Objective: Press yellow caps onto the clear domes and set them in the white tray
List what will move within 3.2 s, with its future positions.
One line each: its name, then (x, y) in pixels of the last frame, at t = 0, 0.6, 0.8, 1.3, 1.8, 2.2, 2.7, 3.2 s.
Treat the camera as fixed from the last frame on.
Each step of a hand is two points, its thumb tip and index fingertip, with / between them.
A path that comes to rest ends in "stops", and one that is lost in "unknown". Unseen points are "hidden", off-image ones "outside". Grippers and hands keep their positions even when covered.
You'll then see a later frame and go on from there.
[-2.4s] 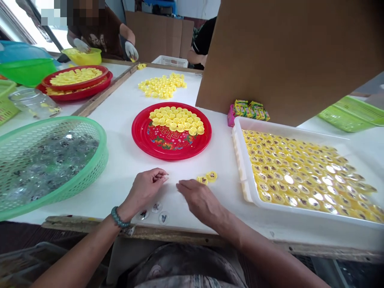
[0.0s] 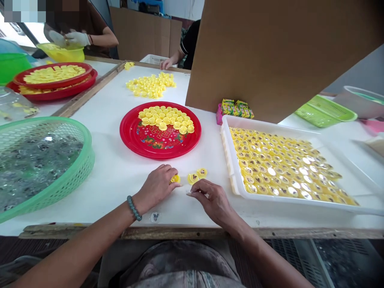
yellow cap: (175, 178) (174, 180) (174, 180) (173, 179) (170, 176) (172, 178) (173, 180) (188, 195)
clear dome with picture: (190, 192) (184, 196) (182, 192) (181, 177) (176, 175) (174, 176) (174, 178) (190, 193)
left hand: (180, 183)/(178, 177) (184, 196)/(185, 193) (181, 192)/(182, 190) (169, 184)/(170, 179) (170, 179)/(171, 173) (169, 179)/(172, 178) (169, 178)/(172, 178) (174, 188)/(175, 189)
right hand: (192, 192)/(192, 195) (189, 199)/(186, 187) (184, 201)/(184, 188) (181, 182)/(175, 176) (177, 177)/(174, 177) (176, 179)/(175, 179) (177, 181)/(177, 182) (189, 198)/(186, 193)

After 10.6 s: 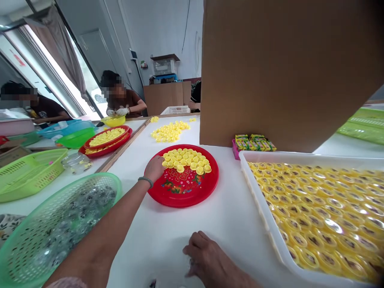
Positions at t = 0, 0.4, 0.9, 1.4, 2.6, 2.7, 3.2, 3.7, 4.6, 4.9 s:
yellow cap: hidden (166, 164) (177, 223) (184, 229) (186, 228) (186, 228) (184, 231) (189, 232) (193, 230) (193, 230)
clear dome with picture: (193, 262) (198, 261) (205, 238) (206, 238) (198, 247) (195, 251) (199, 230) (194, 234) (193, 230) (191, 230)
left hand: (164, 166)/(165, 160) (165, 166)/(166, 161) (181, 223)/(178, 223) (190, 231)/(184, 225) (194, 233)/(192, 233) (195, 239)/(193, 239) (183, 236)/(192, 223) (191, 237)/(192, 227) (189, 233)/(194, 225) (194, 231)/(194, 227)
right hand: (188, 278)/(189, 266) (195, 282)/(193, 267) (197, 236)/(193, 228) (203, 227)/(204, 219) (195, 245)/(190, 229) (193, 250)/(187, 238) (200, 234)/(195, 221) (198, 237)/(195, 227) (199, 233)/(191, 224) (200, 232)/(192, 230)

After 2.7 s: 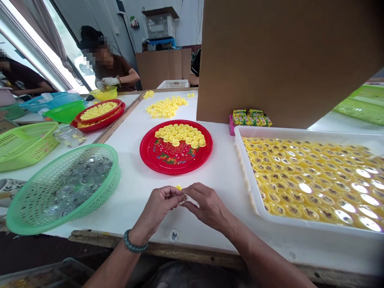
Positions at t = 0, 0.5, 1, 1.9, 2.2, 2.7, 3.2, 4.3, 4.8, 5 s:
yellow cap: (178, 188) (177, 191) (181, 192) (185, 191) (185, 191) (185, 192) stops
clear dome with picture: (184, 198) (189, 187) (185, 191) (185, 190) (184, 190) (184, 190) (187, 191) stops
left hand: (186, 195)/(184, 196) (176, 195)/(185, 186) (183, 196)/(184, 190) (182, 193)/(186, 188) (185, 192)/(186, 189) (187, 190)/(185, 192) (187, 190)/(186, 194) stops
right hand: (184, 203)/(179, 195) (190, 193)/(187, 183) (189, 196)/(187, 189) (190, 193)/(184, 187) (191, 193)/(184, 192) (190, 192)/(183, 190) (192, 194)/(183, 190) (190, 196)/(186, 188) (191, 196)/(186, 191) (191, 195)/(187, 194)

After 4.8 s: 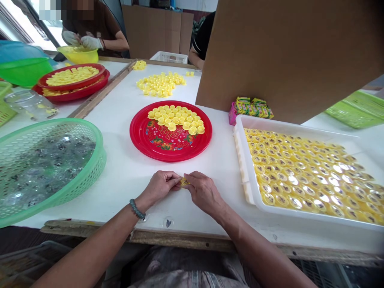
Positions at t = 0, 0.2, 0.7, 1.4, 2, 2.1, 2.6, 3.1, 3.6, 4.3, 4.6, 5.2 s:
yellow cap: (184, 182) (183, 183) (191, 184) (196, 186) stops
clear dome with picture: (184, 182) (184, 182) (192, 183) (196, 185) stops
yellow cap: hidden hidden hidden hidden (183, 133) (182, 134) (163, 161) (161, 189) (161, 195) (167, 197) stops
yellow cap: hidden hidden hidden hidden hidden hidden (172, 158) (172, 184) stops
clear dome with picture: (168, 222) (168, 222) (168, 222) (168, 222) (168, 222) (168, 222) (168, 222) (168, 222) (174, 224) (182, 215) (183, 213) (181, 209)
left hand: (184, 179)/(184, 182) (185, 180)/(185, 182) (191, 180)/(187, 183) (182, 168)/(179, 177) (175, 162)/(174, 170) (174, 161)/(173, 168) (154, 150)/(154, 151) (157, 185)/(164, 172) (167, 197)/(164, 192) (182, 213)/(182, 212) (180, 213)/(177, 216) (175, 214)/(178, 211)
right hand: (188, 184)/(183, 179) (188, 184)/(183, 182) (194, 186)/(192, 186) (194, 131)/(196, 123) (183, 135)/(182, 128) (183, 136)/(181, 130) (169, 161)/(163, 155) (174, 190)/(166, 178) (176, 225)/(170, 226) (199, 220)/(186, 215) (184, 223)/(182, 207) (183, 216)/(185, 202)

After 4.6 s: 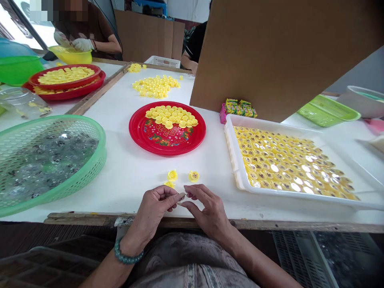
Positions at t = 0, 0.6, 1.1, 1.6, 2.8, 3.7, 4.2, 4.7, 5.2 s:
yellow cap: (170, 185) (170, 185) (170, 185) (170, 185) (190, 198) (195, 187) (196, 190) (196, 188) (199, 176)
clear dome with picture: (185, 195) (183, 191) (183, 192) (179, 198) (205, 198) (203, 186) (197, 189) (197, 187) (199, 174)
left hand: (183, 194)/(179, 198) (179, 195)/(180, 194) (179, 195)/(180, 192) (178, 198)/(177, 199) (189, 199)/(200, 196) (191, 189)/(196, 185) (193, 192)/(197, 190) (191, 187)/(191, 185) (169, 174)/(175, 172)
right hand: (186, 204)/(184, 189) (186, 195)/(187, 184) (187, 192)/(187, 189) (184, 206)/(177, 192) (203, 203)/(201, 194) (202, 193)/(199, 184) (200, 192)/(195, 191) (199, 192)/(194, 183) (171, 196)/(166, 196)

